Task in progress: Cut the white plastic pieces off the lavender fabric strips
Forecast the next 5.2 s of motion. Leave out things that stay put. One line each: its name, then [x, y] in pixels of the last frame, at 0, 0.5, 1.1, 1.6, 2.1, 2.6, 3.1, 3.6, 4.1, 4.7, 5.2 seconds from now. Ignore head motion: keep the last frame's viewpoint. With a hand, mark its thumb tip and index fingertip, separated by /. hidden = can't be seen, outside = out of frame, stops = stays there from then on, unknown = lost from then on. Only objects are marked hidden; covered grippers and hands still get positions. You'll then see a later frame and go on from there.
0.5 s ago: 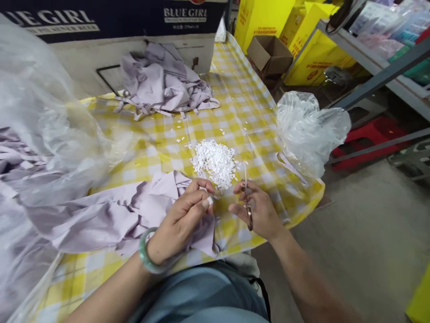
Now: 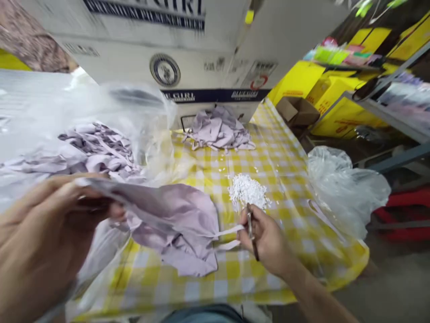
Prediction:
metal scissors: [251, 226] [218, 241] [181, 259] [233, 229] [198, 208] [201, 204] [226, 231] [223, 231] [243, 233] [243, 230] [255, 232]
lavender fabric piece with straps: [171, 214] [217, 123] [216, 131] stops
lavender fabric piece with straps: [191, 259] [191, 259] [163, 227] [178, 237] [173, 255] [182, 252] [198, 249] [211, 242] [212, 222] [213, 220] [208, 221]

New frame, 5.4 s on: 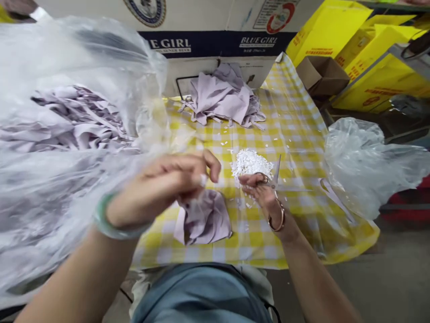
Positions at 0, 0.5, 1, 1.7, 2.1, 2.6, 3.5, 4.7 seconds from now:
metal scissors: [277, 196] [208, 211] [156, 217] [172, 220] [173, 188] [183, 190] [229, 217] [275, 208]
lavender fabric piece with straps: [204, 218] [171, 200] [157, 189] [138, 207] [159, 213] [168, 211] [183, 204] [202, 202]
left hand: [213, 178]/[195, 202] [147, 185]/[149, 186] [143, 224]/[150, 224] [126, 247]/[142, 256] [136, 229]/[151, 229] [140, 217]/[153, 229] [217, 204]/[220, 222] [248, 201]/[246, 218]
right hand: [254, 193]/[245, 190] [197, 211]/[205, 204] [169, 220]/[160, 221] [159, 232]/[169, 226] [159, 205]/[163, 196] [165, 204]/[170, 199] [209, 232]/[234, 230] [257, 211]/[270, 220]

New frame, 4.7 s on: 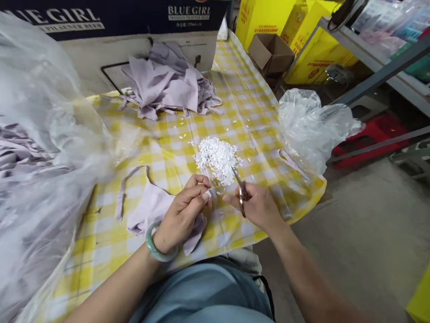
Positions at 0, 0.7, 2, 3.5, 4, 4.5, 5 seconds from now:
metal scissors: [241, 188] [162, 74] [191, 176] [175, 206] [177, 215] [175, 209] [157, 259]
lavender fabric piece with straps: [155, 208] [123, 54] hidden hidden hidden hidden hidden
lavender fabric piece with straps: hidden hidden [146, 205] [127, 208] [134, 193] [114, 204] [113, 212]
left hand: [208, 191]/[210, 209] [108, 86]/[106, 69] unknown
right hand: [224, 197]/[239, 201] [149, 89]/[158, 84] [171, 189]/[183, 178] [171, 210]/[170, 206] [185, 212]/[177, 209] [158, 215]/[165, 211] [149, 241]/[149, 243]

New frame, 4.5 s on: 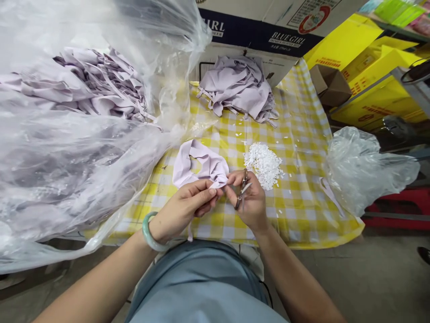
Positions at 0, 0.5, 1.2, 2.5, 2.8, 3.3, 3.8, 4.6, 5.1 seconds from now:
metal scissors: [243, 188] [222, 218] [203, 223] [193, 213] [244, 199] [254, 202] [255, 201] [284, 204] [251, 207]
lavender fabric piece with straps: [202, 166] [204, 171] [201, 184] [207, 181] [207, 180] [225, 176] [226, 175] [226, 175] [222, 177]
left hand: [220, 190]/[222, 198] [207, 182]/[212, 199] [187, 166]/[199, 187] [189, 165]/[196, 180] [234, 178]/[236, 195] [251, 183]/[252, 200] [252, 186]/[256, 201] [256, 185]/[256, 201] [241, 191]/[242, 210]
right hand: [226, 187]/[235, 186] [215, 204]/[220, 203] [194, 207]/[197, 208] [179, 219]/[188, 215] [228, 215]/[243, 211] [239, 214]/[255, 215] [242, 210]/[259, 214] [266, 201]/[276, 211] [234, 221]/[254, 219]

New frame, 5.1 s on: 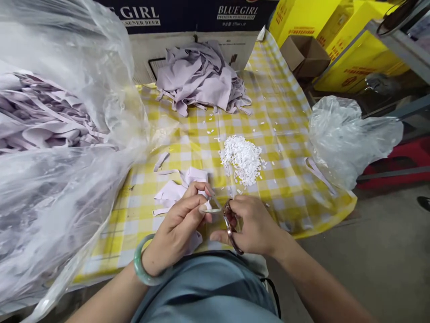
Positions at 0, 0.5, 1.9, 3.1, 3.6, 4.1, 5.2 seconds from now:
metal scissors: [226, 214] [226, 216] [245, 188] [149, 184] [162, 189] [176, 201] [200, 206]
lavender fabric piece with straps: [180, 191] [182, 191] [192, 216] [113, 214] [131, 208] [121, 246] [150, 225]
left hand: [205, 202]/[210, 225] [213, 206]/[216, 228] [175, 178]/[186, 176] [96, 257]/[130, 234] [109, 226]/[139, 227] [161, 212]/[169, 238] [168, 192]/[179, 212]
right hand: [206, 237]/[233, 226] [209, 240]/[237, 229] [230, 193]/[240, 196] [121, 197]/[131, 188] [134, 211]/[150, 200] [148, 234]/[171, 229] [179, 218]/[193, 207]

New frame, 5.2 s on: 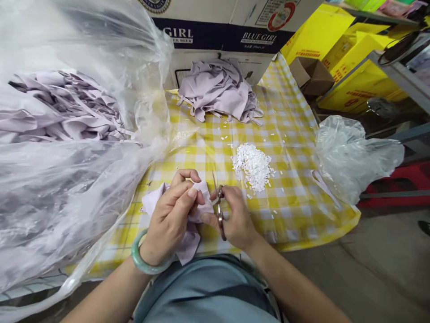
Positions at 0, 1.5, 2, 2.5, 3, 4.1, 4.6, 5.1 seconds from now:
metal scissors: [219, 205] [245, 211] [261, 211] [227, 116] [187, 116] [238, 195] [210, 182] [194, 170]
lavender fabric piece with straps: [181, 215] [174, 207] [197, 215] [206, 127] [218, 88] stops
lavender fabric piece with straps: hidden hidden hidden hidden hidden [213, 193] [160, 175] [158, 173]
left hand: [198, 188]/[204, 207] [241, 196]/[240, 215] [210, 218]/[206, 208] [193, 104]/[199, 89] [126, 125]/[126, 125] [186, 193]/[196, 187] [139, 189]/[139, 171] [188, 180]/[190, 178]
right hand: [200, 214]/[212, 205] [230, 218]/[251, 226] [236, 221]/[248, 193] [217, 124]/[217, 109] [171, 126]/[191, 126] [229, 198]/[232, 192] [212, 186]/[208, 182] [201, 176]/[199, 170]

